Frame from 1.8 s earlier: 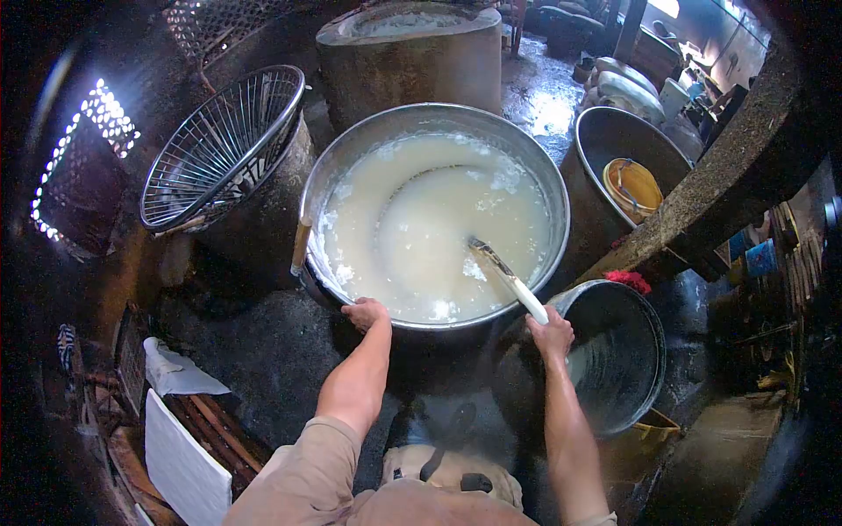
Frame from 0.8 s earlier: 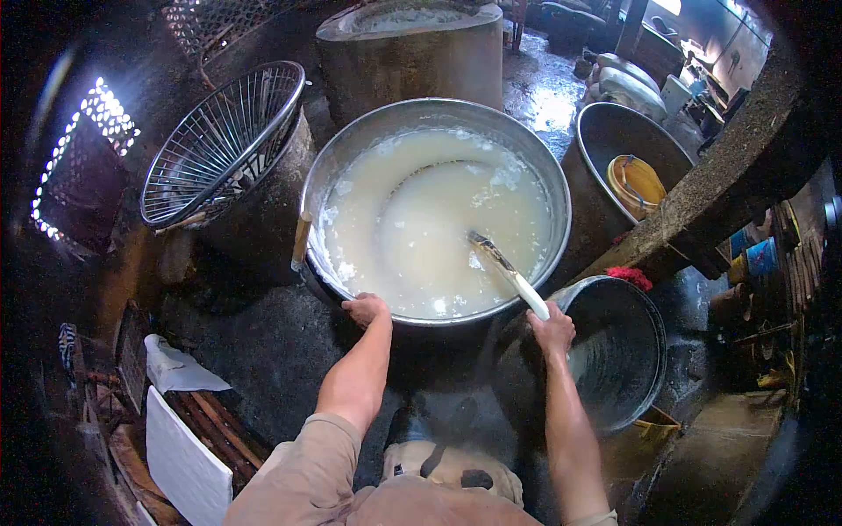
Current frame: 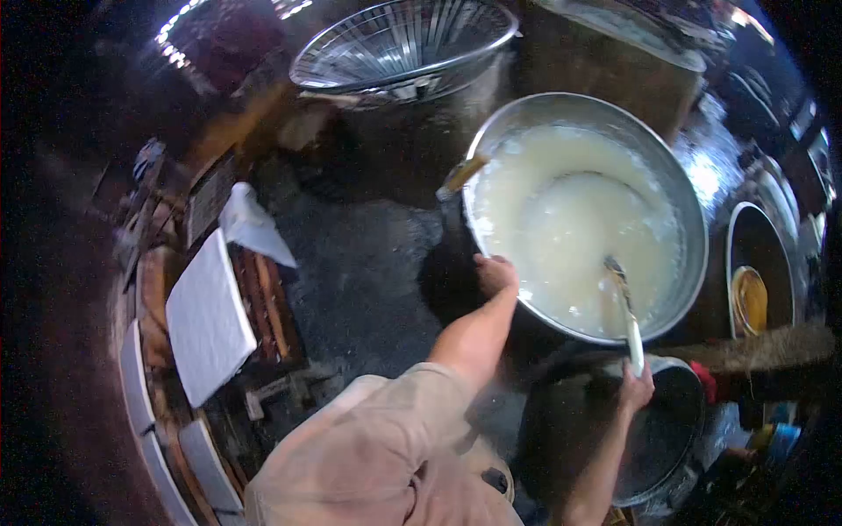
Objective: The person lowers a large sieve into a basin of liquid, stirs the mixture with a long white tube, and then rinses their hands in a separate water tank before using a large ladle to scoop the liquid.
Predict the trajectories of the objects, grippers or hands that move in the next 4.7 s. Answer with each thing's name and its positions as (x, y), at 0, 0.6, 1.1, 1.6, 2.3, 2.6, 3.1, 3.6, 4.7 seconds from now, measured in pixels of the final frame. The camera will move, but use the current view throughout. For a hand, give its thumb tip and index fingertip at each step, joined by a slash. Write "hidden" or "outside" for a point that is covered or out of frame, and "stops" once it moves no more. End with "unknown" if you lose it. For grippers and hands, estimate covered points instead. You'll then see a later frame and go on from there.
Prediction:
long white tube with dark-stained end: (630, 317) (628, 306) (638, 303) stops
left hand: (493, 253)/(482, 256) (494, 247)/(484, 250) (499, 241)/(488, 245) stops
right hand: (628, 357)/(643, 356) (628, 349)/(642, 348) (635, 343)/(647, 343) stops

